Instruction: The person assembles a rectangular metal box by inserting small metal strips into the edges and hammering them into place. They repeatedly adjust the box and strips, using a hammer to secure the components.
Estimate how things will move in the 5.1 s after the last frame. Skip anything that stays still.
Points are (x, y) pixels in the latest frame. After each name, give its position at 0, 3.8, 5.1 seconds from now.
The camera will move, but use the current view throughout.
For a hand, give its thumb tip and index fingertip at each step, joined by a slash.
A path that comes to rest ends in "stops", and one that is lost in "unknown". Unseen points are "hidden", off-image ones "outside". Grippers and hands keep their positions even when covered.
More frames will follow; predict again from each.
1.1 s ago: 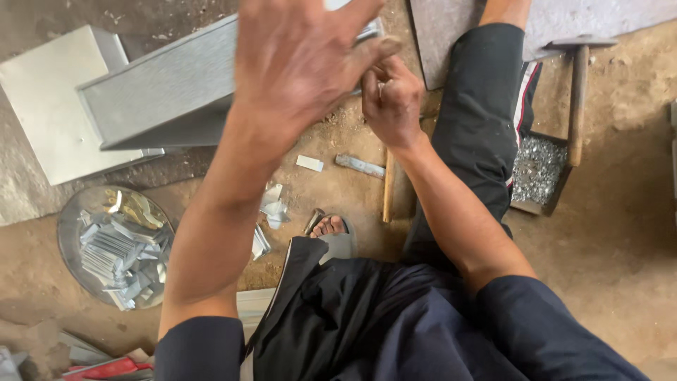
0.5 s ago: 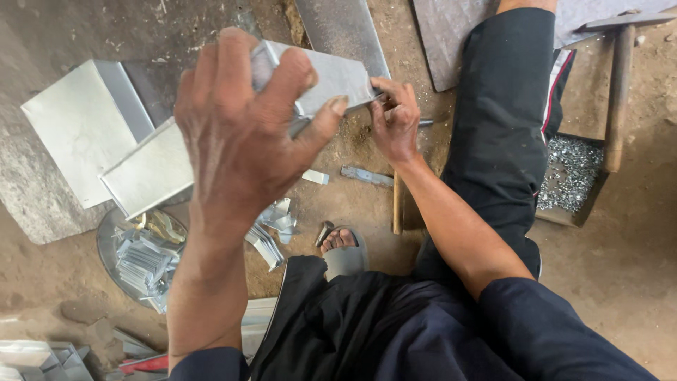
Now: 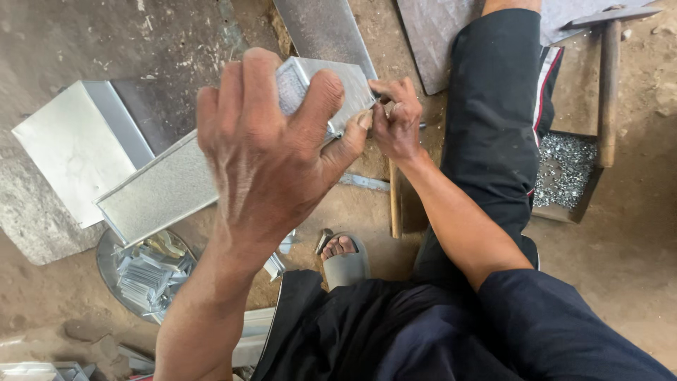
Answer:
hammer with light wooden handle: (396, 193) (363, 151) (393, 164)
right hand: (379, 105)/(371, 86) (384, 145)/(396, 154) (400, 157)/(412, 166)

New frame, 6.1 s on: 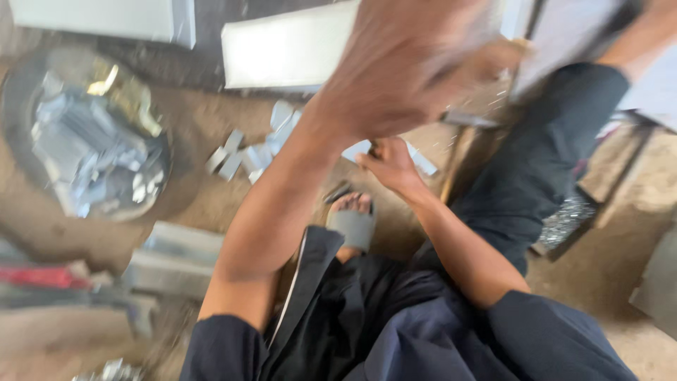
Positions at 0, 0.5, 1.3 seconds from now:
rectangular sheet-metal box: (294, 48) (311, 67) (303, 51)
small metal strip: hidden outside (483, 6)
left hand: (503, 54)/outside (468, 2)/outside (451, 45)/(473, 13)
right hand: (359, 157)/(359, 141) outside (454, 81)/(499, 40)

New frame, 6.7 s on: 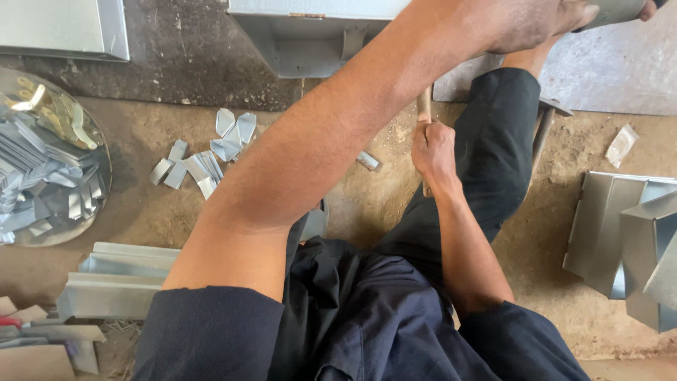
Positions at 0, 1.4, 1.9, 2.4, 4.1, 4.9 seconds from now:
rectangular sheet-metal box: (315, 34) hidden (322, 30) hidden (576, 40) (597, 62)
hammer with light wooden handle: (424, 108) (453, 118) (441, 108) (391, 150) (408, 109) (408, 109)
right hand: (422, 119)/(417, 142) (440, 131)/(433, 143) (431, 141)/(423, 150) (393, 157)/(395, 172) (472, 73)/(474, 80) (356, 105)/(366, 110)

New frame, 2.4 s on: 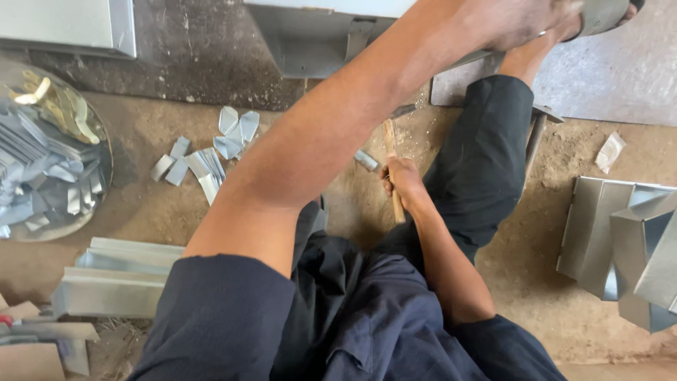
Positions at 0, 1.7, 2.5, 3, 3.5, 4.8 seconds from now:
rectangular sheet-metal box: hidden (565, 47) (584, 70) (569, 51) hidden (421, 27)
hammer with light wooden handle: (391, 148) (411, 100) (411, 100) (411, 100) (391, 144) (337, 74)
right hand: (391, 159)/(392, 174) (467, 79)/(469, 86) (355, 108)/(365, 113) (352, 109)/(364, 113) (388, 154)/(396, 154) (329, 144)/(336, 148)

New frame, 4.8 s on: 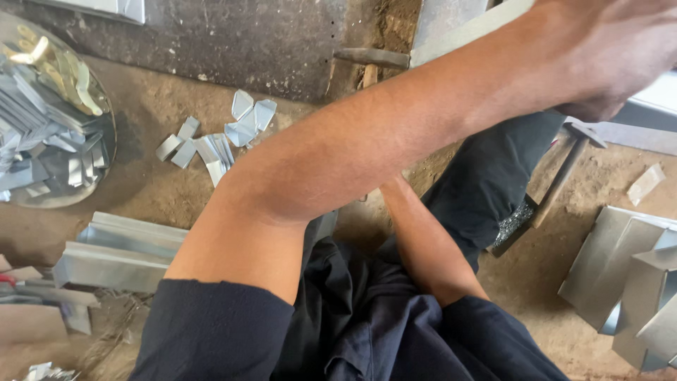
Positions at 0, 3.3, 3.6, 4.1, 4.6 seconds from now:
rectangular sheet-metal box: (476, 30) (653, 90) (655, 82) (651, 74) (676, 89)
hammer with light wooden handle: (370, 76) (394, 180) (394, 180) (394, 180) (427, 162)
left hand: (654, 97)/(675, 30) (645, 127)/(637, 72) (647, 117)/(628, 72) (649, 102)/(616, 71) (658, 108)/(628, 69)
right hand: (347, 136)/(354, 140) (428, 99)/(436, 109) (433, 96)/(440, 105) (430, 101)/(436, 106) (415, 157)/(417, 167)

